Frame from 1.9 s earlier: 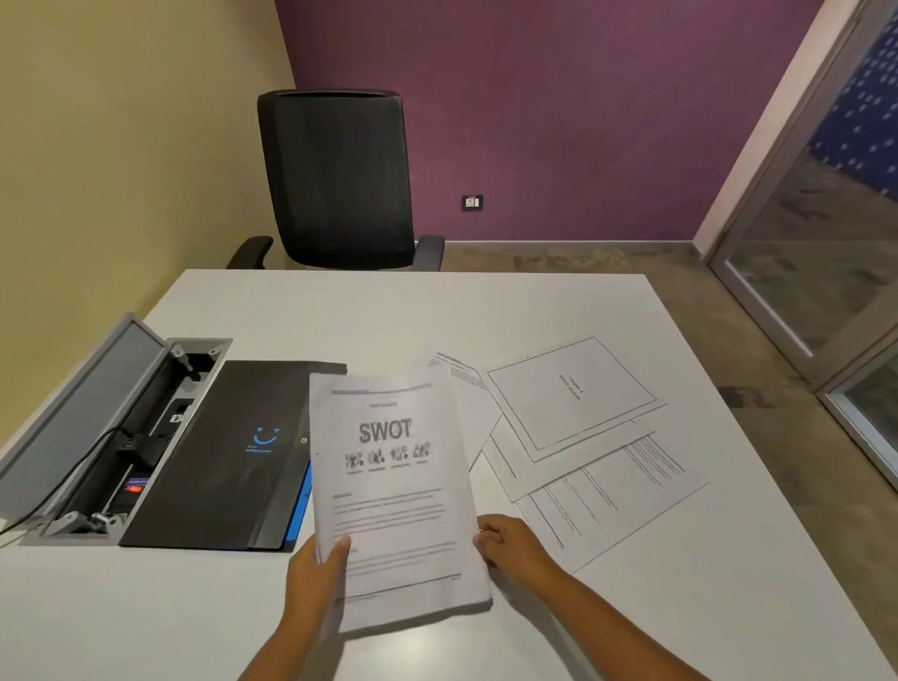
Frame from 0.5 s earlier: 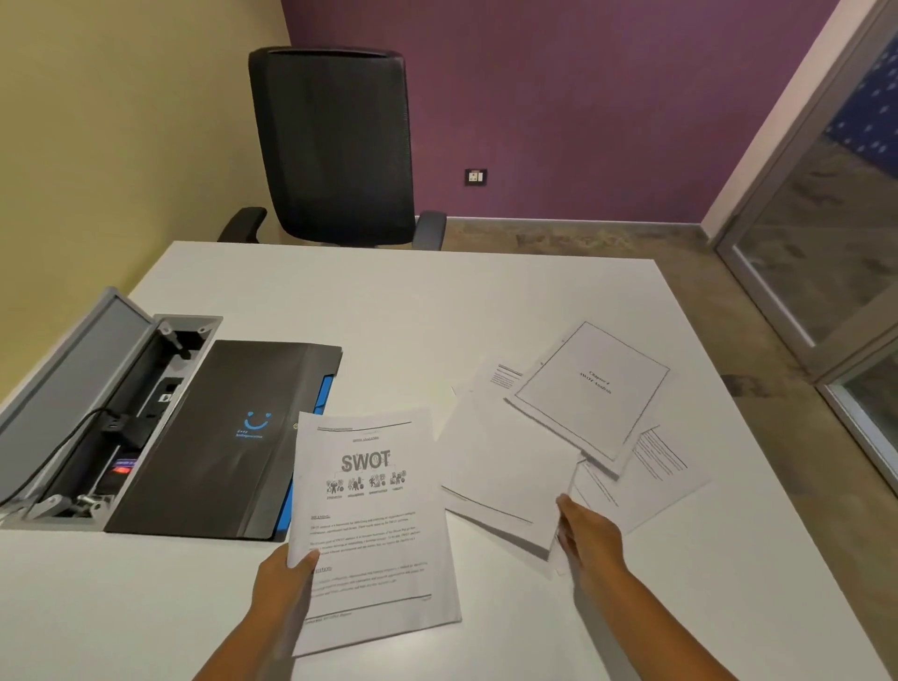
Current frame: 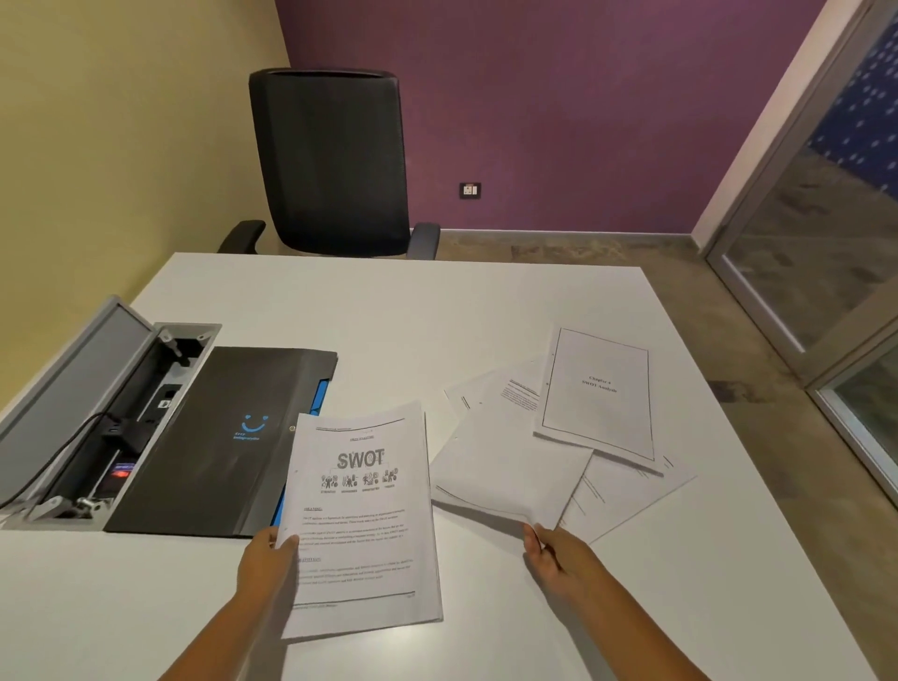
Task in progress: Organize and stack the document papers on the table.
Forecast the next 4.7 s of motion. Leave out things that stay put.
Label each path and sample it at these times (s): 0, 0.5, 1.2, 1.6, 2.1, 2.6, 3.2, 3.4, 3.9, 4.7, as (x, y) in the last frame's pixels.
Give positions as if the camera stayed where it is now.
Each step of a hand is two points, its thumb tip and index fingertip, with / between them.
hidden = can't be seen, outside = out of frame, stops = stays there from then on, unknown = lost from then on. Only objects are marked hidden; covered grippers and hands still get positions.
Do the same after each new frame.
SWOT-titled paper stack: (362, 513) (382, 509) (335, 488) stops
mostly blank sheet with short paragraph: (515, 452) (562, 482) (432, 507) (428, 494) (432, 479) (432, 481) (437, 486) (438, 486) (430, 486) (347, 437)
bordered Chapter 4 title sheet: (599, 392) (599, 392) (599, 392) (599, 392) (602, 347) (582, 355) (543, 398) (545, 393) (514, 389) (457, 436)
left hand: (294, 540)/(288, 543) (313, 537)/(306, 529) (372, 509)/(373, 519) (364, 515)/(362, 521) (370, 519)/(371, 528) (370, 520)/(369, 528) (374, 527)/(381, 533) (374, 528)/(380, 529) (371, 525)/(376, 531) (384, 483)/(376, 472)
right hand: (532, 530)/(532, 524) (581, 582)/(576, 582) (505, 536)/(492, 529) (566, 485)/(566, 467) (557, 468)/(564, 448) (541, 485)/(540, 456) (509, 520)/(500, 497) (510, 519)/(507, 486) (491, 550)/(481, 521) (549, 483)/(537, 470)

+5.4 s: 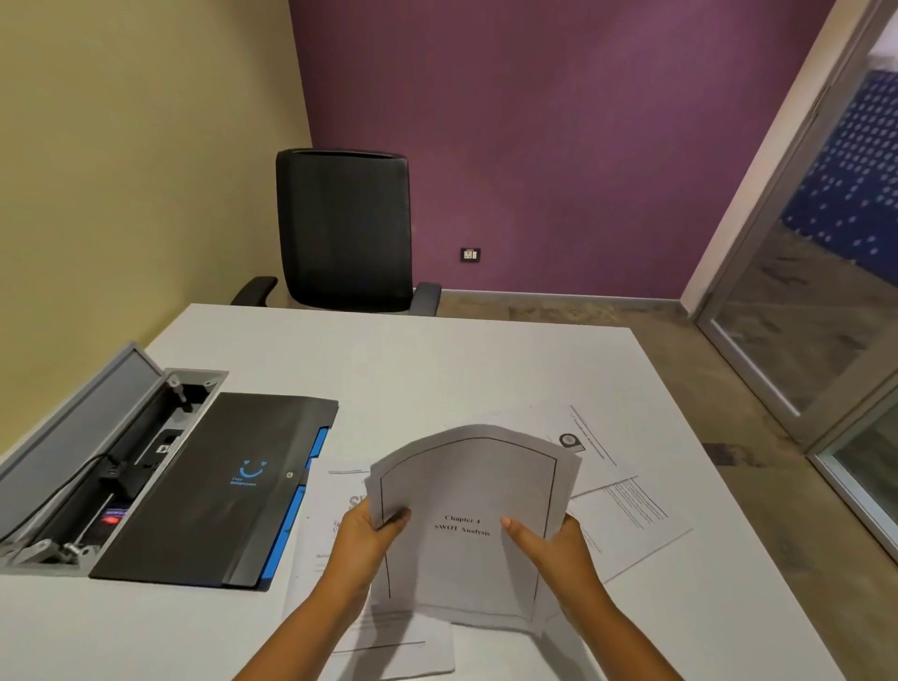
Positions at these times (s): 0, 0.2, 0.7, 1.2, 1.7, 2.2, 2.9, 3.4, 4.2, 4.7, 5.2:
bordered Chapter 4 title sheet: (467, 527) (463, 519) (420, 498) (371, 555) (386, 481) (411, 484) (400, 559) (387, 532) (354, 494) stops
sheet with two pictures: (554, 431) (554, 431) (554, 431) (554, 431) (554, 431) (554, 431) (554, 431) (554, 431) (531, 437) (436, 483) (413, 523)
sheet with dense text and bullet list: (617, 522) (617, 522) (617, 522) (617, 522) (617, 522) (617, 522) (617, 522) (617, 522) (617, 522) (617, 522) (579, 505)
left hand: (406, 507)/(397, 481) (407, 513)/(399, 487) (348, 522)/(353, 518) (299, 594)/(293, 605) (329, 548)/(330, 533) (368, 483)/(362, 464) (345, 570)/(338, 564) (323, 602)/(316, 607) (345, 568)/(352, 559) (346, 537)/(354, 552) (340, 582)/(337, 590)
right hand: (501, 521)/(518, 507) (496, 535)/(507, 521) (482, 525)/(488, 518) (452, 588)/(465, 573) (453, 554)/(450, 532) (442, 489)/(456, 474) (464, 565)/(466, 581) (459, 585)/(473, 602) (498, 537)/(490, 504) (459, 612)/(424, 588) (535, 597)/(552, 546)

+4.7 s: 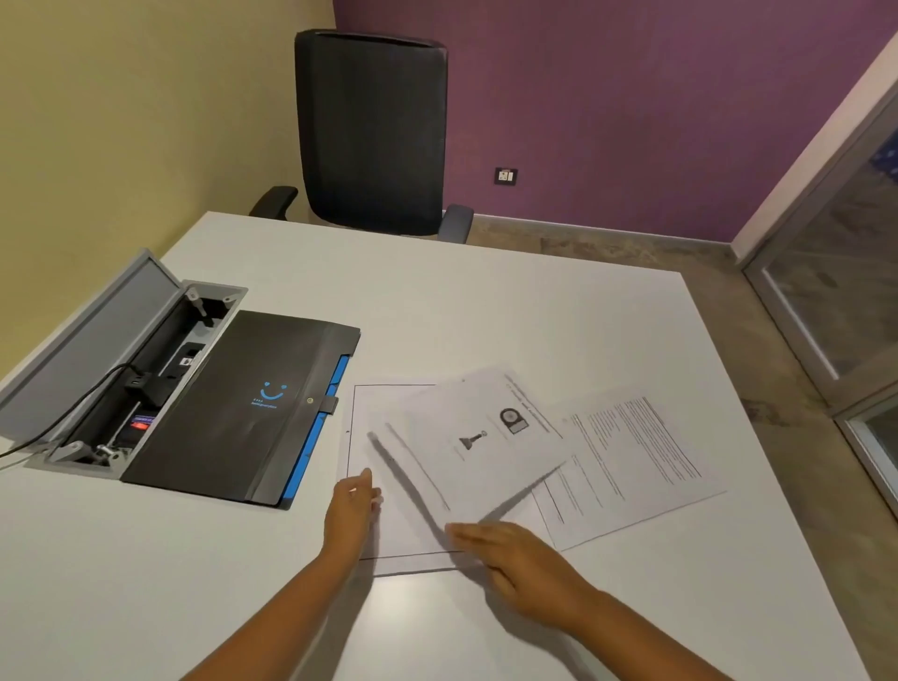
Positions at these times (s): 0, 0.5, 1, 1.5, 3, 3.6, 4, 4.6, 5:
sheet with two pictures: (473, 444) (440, 470) (440, 470) (443, 471) (583, 497) (584, 504) (637, 433) (641, 437) hidden
sheet with dense text and bullet list: (615, 468) (614, 465) (614, 465) (569, 507) (497, 521) (508, 517) (497, 429) (501, 433) (551, 453)
left hand: (366, 470)/(374, 483) (359, 510)/(356, 518) (356, 507)/(352, 516) (367, 519)/(362, 517) (421, 560)/(435, 555) (438, 545)/(450, 540) (442, 508)/(445, 480) (462, 454)/(447, 430) (488, 412)/(484, 391)
right hand: (478, 556)/(443, 529) (550, 543)/(572, 495) (560, 532)/(565, 499) (622, 565)/(659, 547) (567, 560)/(577, 551) (574, 569)/(572, 560) (602, 509)/(600, 504) (598, 461)/(603, 461) (608, 437)/(617, 425)

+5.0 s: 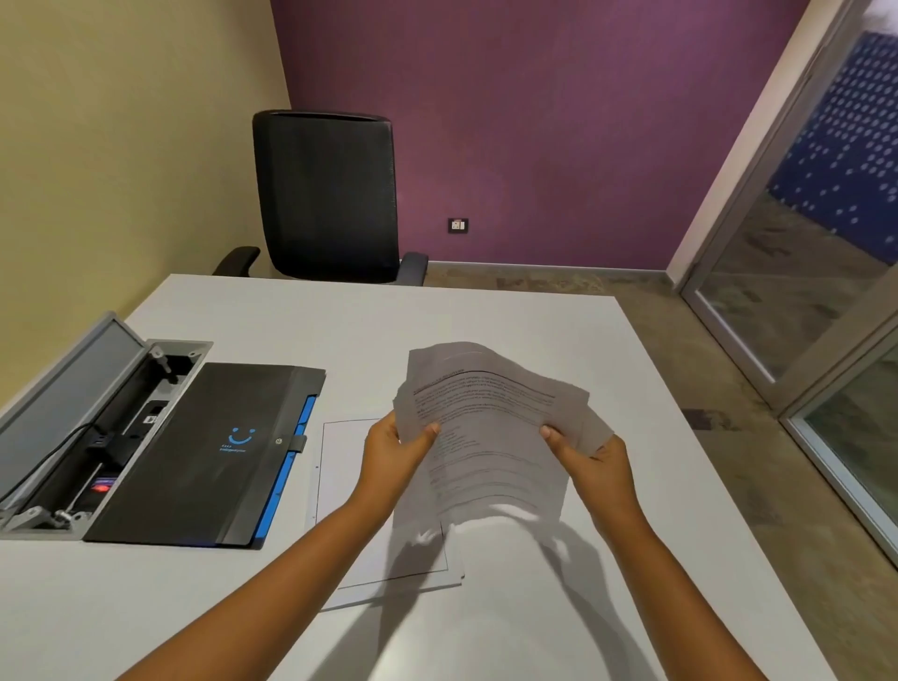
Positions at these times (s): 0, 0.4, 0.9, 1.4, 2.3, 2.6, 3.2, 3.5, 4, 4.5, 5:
sheet with dense text and bullet list: (488, 442) (484, 460) (491, 458) (493, 445) (442, 468) (397, 497) (387, 490) (389, 486) (428, 449) (423, 455) (420, 472)
left hand: (439, 420)/(434, 403) (445, 411)/(436, 395) (446, 388)/(444, 389) (417, 368)/(422, 361) (381, 441)/(383, 440) (335, 503)/(333, 502) (331, 539)/(320, 544) (345, 543)/(343, 539) (377, 463)/(362, 439) (375, 435)/(362, 415) (326, 403)/(350, 432)
right hand: (541, 429)/(544, 416) (540, 422)/(546, 408) (560, 407)/(570, 379) (555, 417)/(557, 403) (506, 516)/(495, 506) (474, 506)/(461, 499) (453, 520)/(462, 539) (457, 542)/(450, 530) (467, 483)/(477, 465) (461, 448)/(472, 430) (507, 411)/(474, 417)

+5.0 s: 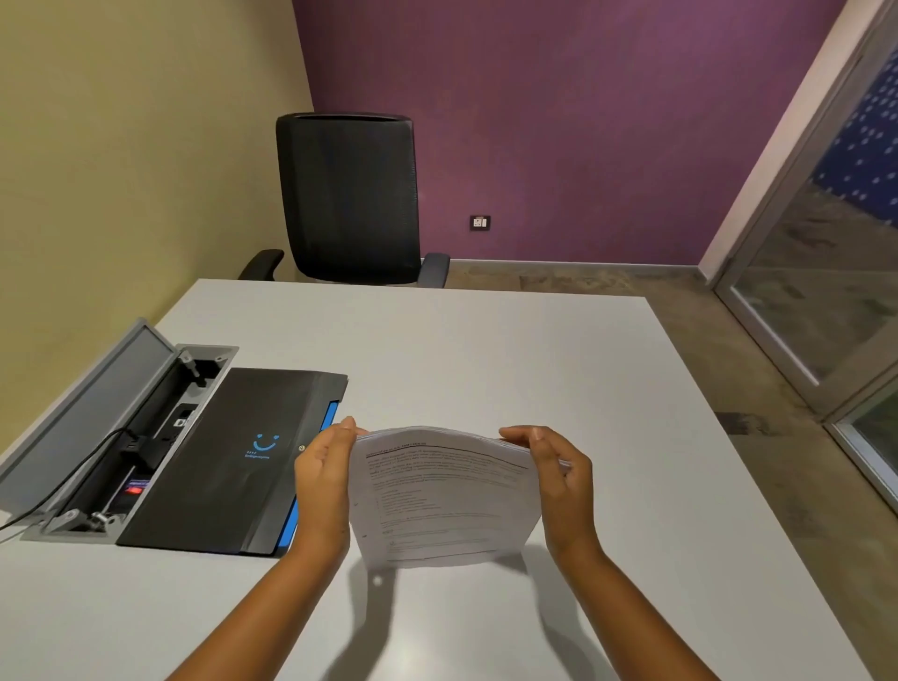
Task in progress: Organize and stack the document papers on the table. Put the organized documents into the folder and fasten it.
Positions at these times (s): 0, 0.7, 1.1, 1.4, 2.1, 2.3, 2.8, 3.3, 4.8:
sheet with dense text and bullet list: (443, 494) (443, 482) (435, 507) (435, 508) (467, 500) (529, 485) (558, 488) (556, 489) (550, 485)
black and blue smiley folder: (239, 458) (239, 458) (239, 458) (239, 458) (239, 458) (239, 458) (241, 454) (239, 454) (387, 484)
left hand: (348, 420)/(372, 451) (391, 525)/(378, 507) (394, 555)/(384, 530) (390, 633)/(347, 541) (344, 565)/(342, 570) (307, 536)/(314, 530) (288, 535)/(279, 493) (300, 532)/(285, 494) (422, 541)/(428, 481)
right hand: (535, 432)/(500, 438) (494, 519)/(497, 500) (495, 551)/(500, 544) (497, 554)/(495, 554) (534, 562)/(534, 553) (593, 562)/(596, 554) (615, 561)/(621, 566) (614, 552)/(631, 572) (584, 581)/(583, 576)

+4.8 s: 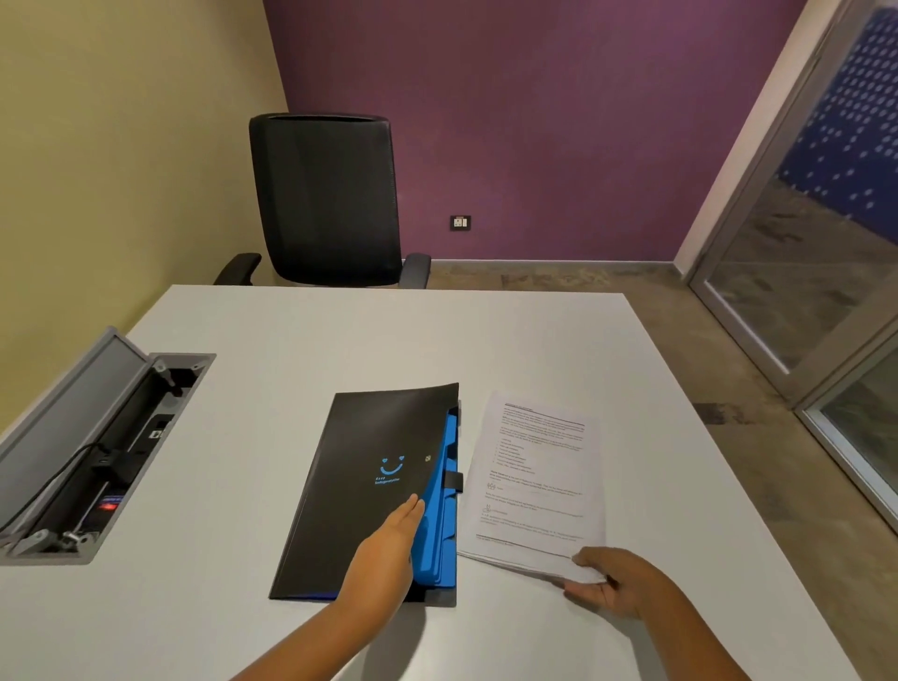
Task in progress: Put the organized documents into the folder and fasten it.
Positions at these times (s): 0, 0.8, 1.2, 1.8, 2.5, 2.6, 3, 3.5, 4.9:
sheet with dense text and bullet list: (536, 482) (539, 463) (510, 491) (506, 477) (493, 498) (491, 488) (484, 457) (493, 457) hidden
black and blue smiley folder: (373, 489) (354, 467) (323, 462) (340, 458) (352, 459) (355, 466) (377, 476) (392, 484) (439, 533)
left hand: (409, 545)/(414, 484) (396, 522)/(401, 459) (300, 533)/(328, 473) (345, 519)/(356, 458) (371, 500)/(385, 446) (378, 503)/(390, 451) (418, 524)/(420, 472) (424, 534)/(439, 479) (501, 611)/(526, 606)
right hand: (572, 576)/(570, 571) (608, 563)/(600, 544) (591, 582)/(584, 556) (594, 566)/(583, 547) (582, 575)/(572, 558) (584, 555)/(570, 536) (553, 514)/(538, 487) (543, 506)/(541, 482) (514, 542)/(508, 550)

